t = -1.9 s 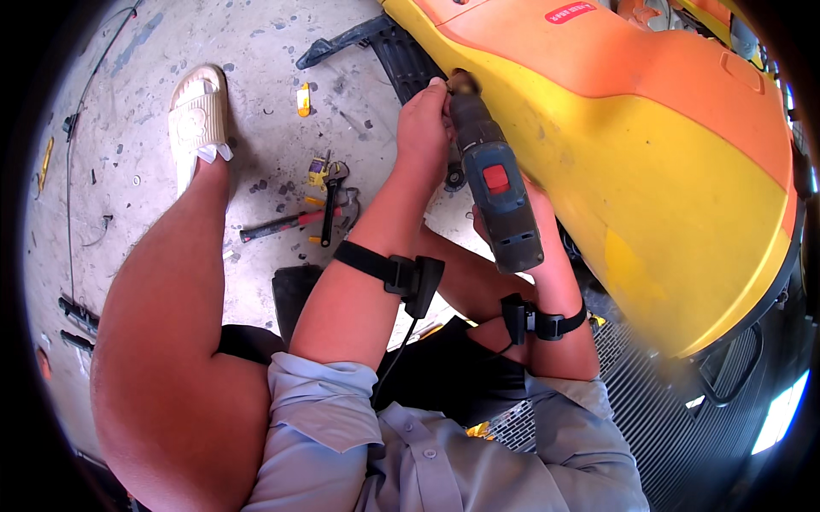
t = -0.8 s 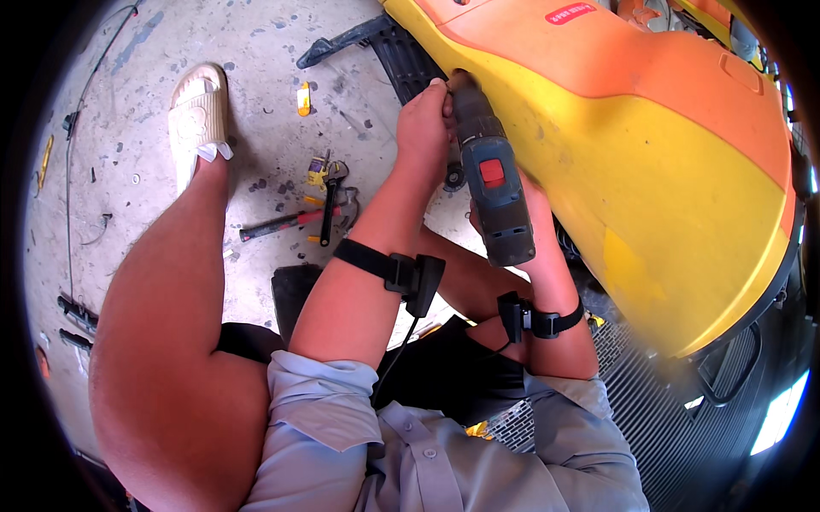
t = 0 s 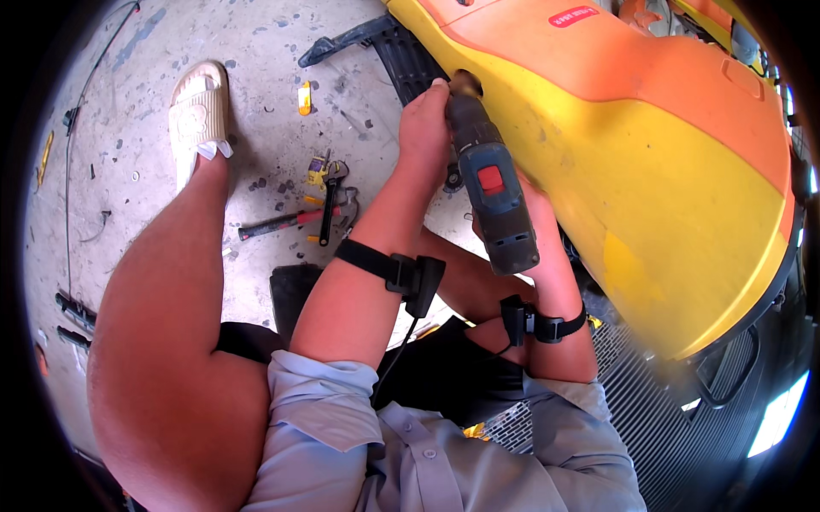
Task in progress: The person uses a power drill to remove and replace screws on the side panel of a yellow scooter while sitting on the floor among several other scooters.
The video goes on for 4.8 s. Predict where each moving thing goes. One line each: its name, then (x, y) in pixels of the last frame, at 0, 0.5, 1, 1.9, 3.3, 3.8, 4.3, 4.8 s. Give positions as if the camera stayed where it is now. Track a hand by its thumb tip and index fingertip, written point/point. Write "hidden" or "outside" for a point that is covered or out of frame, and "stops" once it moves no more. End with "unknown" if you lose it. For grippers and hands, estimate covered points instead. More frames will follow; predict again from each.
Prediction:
left hand: (442, 80)/(461, 97) (439, 79)/(462, 90) (442, 79)/(463, 98) (442, 77)/(449, 108) (441, 80)/(467, 98) (442, 80)/(466, 94) (442, 82)/(465, 94) (442, 78)/(451, 108)
right hand: (475, 206)/(478, 183) (476, 212)/(478, 182) (474, 215)/(479, 187) (472, 216)/(482, 185) (456, 218)/(468, 190) (473, 207)/(473, 179) (467, 220)/(475, 191) (478, 213)/(486, 195)

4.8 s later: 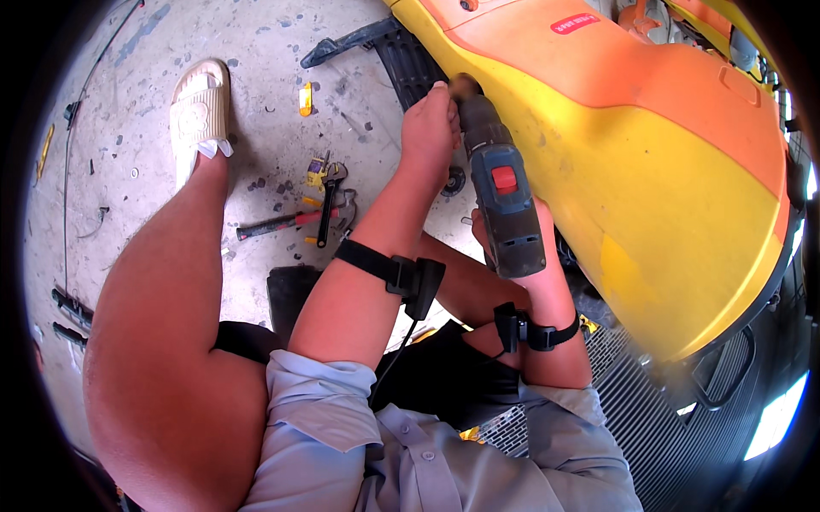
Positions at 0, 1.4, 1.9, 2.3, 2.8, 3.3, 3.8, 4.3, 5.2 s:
blue-gray cordless power drill: (500, 177) (456, 168) (452, 164) (443, 167) (458, 152) (452, 157) (450, 161) (447, 161) (442, 168)
left hand: (443, 83)/(451, 113) (438, 90)/(459, 98) (418, 82)/(453, 86) (414, 81)/(447, 85) (401, 81)/(429, 90) (413, 82)/(445, 91) (416, 79)/(440, 93) (408, 82)/(426, 96) (413, 83)/(436, 96)
right hand: (476, 217)/(484, 199) (445, 221)/(464, 199) (453, 214)/(466, 189) (447, 213)/(464, 186) (449, 191)/(472, 158) (442, 196)/(471, 159) (436, 200)/(467, 163) stops

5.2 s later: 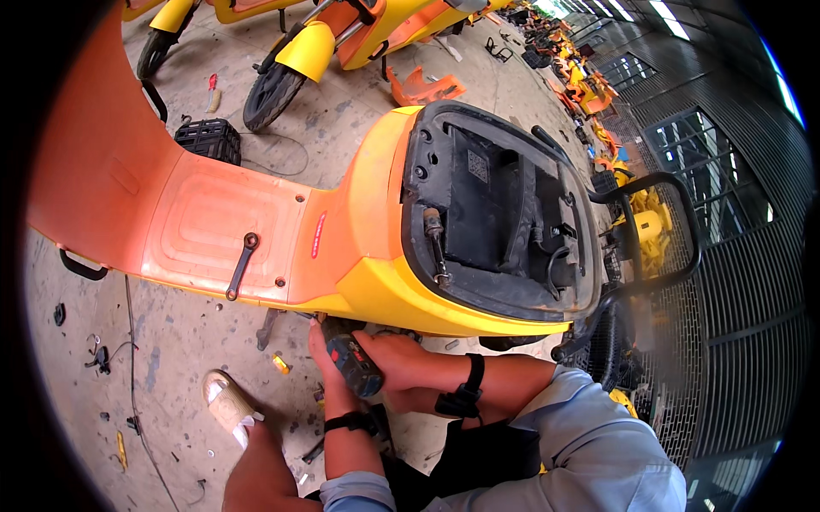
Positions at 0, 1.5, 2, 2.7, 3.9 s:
blue-gray cordless power drill: (350, 358) (337, 364) (403, 435) (380, 391) (660, 354)
left hand: (311, 321)/(330, 315) (309, 321)/(333, 317) (300, 333)/(320, 326) (364, 399)/(344, 400) unknown
right hand: (364, 377)/(359, 345) (366, 384)/(363, 356) (425, 450)/(416, 425) (381, 423)/(378, 415) (657, 344)/(660, 341)

